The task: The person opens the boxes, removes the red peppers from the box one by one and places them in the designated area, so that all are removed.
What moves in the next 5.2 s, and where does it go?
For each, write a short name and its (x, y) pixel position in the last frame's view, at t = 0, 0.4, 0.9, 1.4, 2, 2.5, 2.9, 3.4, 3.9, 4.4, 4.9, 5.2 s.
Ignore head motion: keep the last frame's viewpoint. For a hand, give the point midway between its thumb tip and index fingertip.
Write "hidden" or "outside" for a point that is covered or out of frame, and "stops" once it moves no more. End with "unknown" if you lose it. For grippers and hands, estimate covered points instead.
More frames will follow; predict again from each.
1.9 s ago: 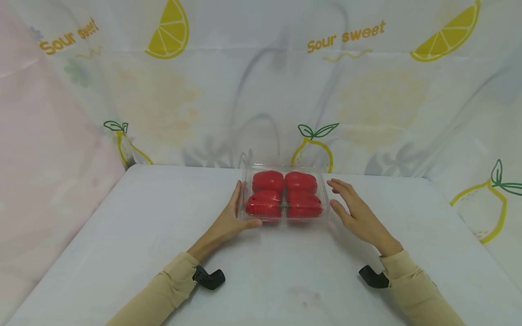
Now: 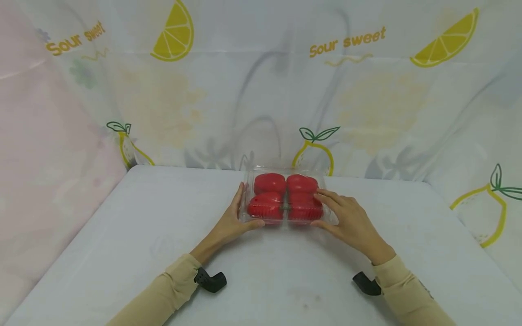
clear plastic clamshell box: (286, 197) (285, 195) (285, 195) (285, 196) (285, 197) (286, 197) (286, 196) (287, 197) (286, 196) (287, 193) (287, 190) (288, 185)
right hand: (310, 212) (308, 214) (308, 214) (310, 212) (312, 214) (314, 215) (315, 211) (316, 212) (319, 209) (329, 197) (335, 178) (333, 168)

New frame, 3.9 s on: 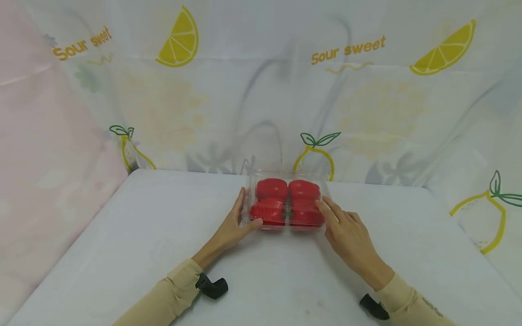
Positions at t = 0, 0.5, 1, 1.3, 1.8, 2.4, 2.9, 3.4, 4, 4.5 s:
clear plastic clamshell box: (288, 201) (289, 198) (288, 194) (289, 190) (289, 185) (288, 180) stops
right hand: (320, 214) (330, 202) (337, 184) (334, 173) (326, 167) (320, 167) unknown

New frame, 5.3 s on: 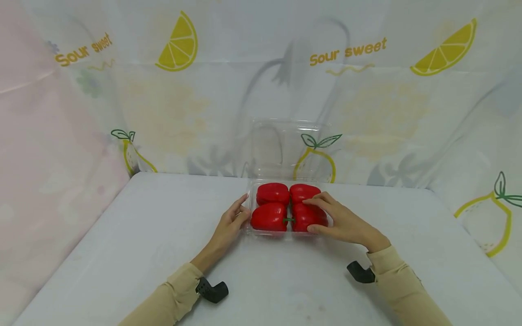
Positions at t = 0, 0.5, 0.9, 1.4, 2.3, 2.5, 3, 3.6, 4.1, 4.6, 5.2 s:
red bell pepper: (309, 217) (309, 217) (311, 215) (312, 215) (312, 214) (312, 212) (314, 206) (318, 199) (320, 195) (327, 188) (339, 182)
right hand: (301, 217) (301, 217) (303, 214) (304, 213) (307, 210) (308, 208) (312, 203) (317, 198) (320, 194) (328, 187) (343, 176)

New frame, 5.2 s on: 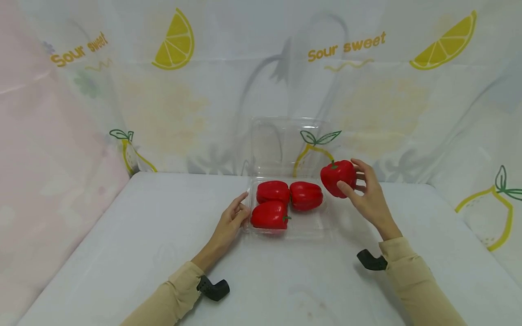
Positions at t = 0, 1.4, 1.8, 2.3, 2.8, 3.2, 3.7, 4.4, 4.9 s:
right hand: (343, 173) (348, 174) (344, 175) (345, 177) (345, 178) (346, 177) (350, 172) (333, 173) (315, 184)

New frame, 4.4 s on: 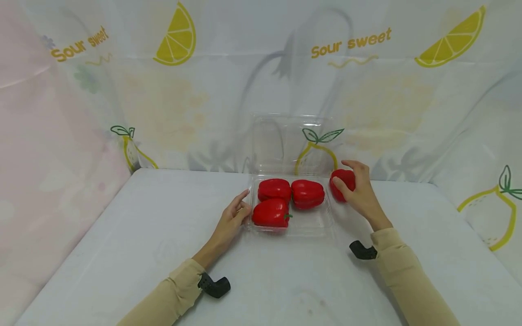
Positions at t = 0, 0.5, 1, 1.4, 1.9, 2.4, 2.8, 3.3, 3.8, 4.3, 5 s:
red bell pepper: (308, 194) (308, 194) (308, 194) (307, 194) (307, 194) (307, 193) (307, 193) (308, 192) (310, 190) (314, 187) (319, 183)
right hand: (335, 171) (316, 182) (304, 191) (300, 195) (298, 196) (298, 197) (298, 196) (298, 195) (300, 193) (305, 190) (312, 185)

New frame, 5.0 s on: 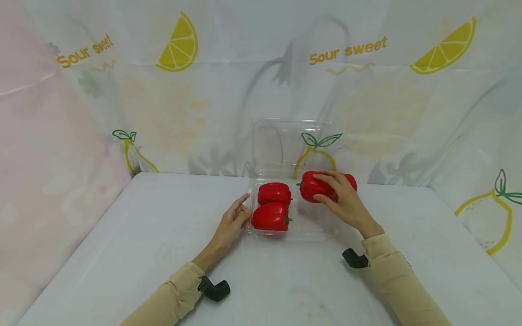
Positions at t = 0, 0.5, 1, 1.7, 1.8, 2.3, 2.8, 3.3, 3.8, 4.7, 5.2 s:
red bell pepper: (318, 187) (329, 179) (337, 175) (352, 172) (353, 172) (363, 174) (369, 176) (372, 179) (372, 183) (369, 189) (368, 190)
right hand: (311, 188) (325, 179) (336, 171) (354, 166) (357, 165) (370, 165) (378, 169) (381, 172) (381, 177) (377, 182) (376, 184)

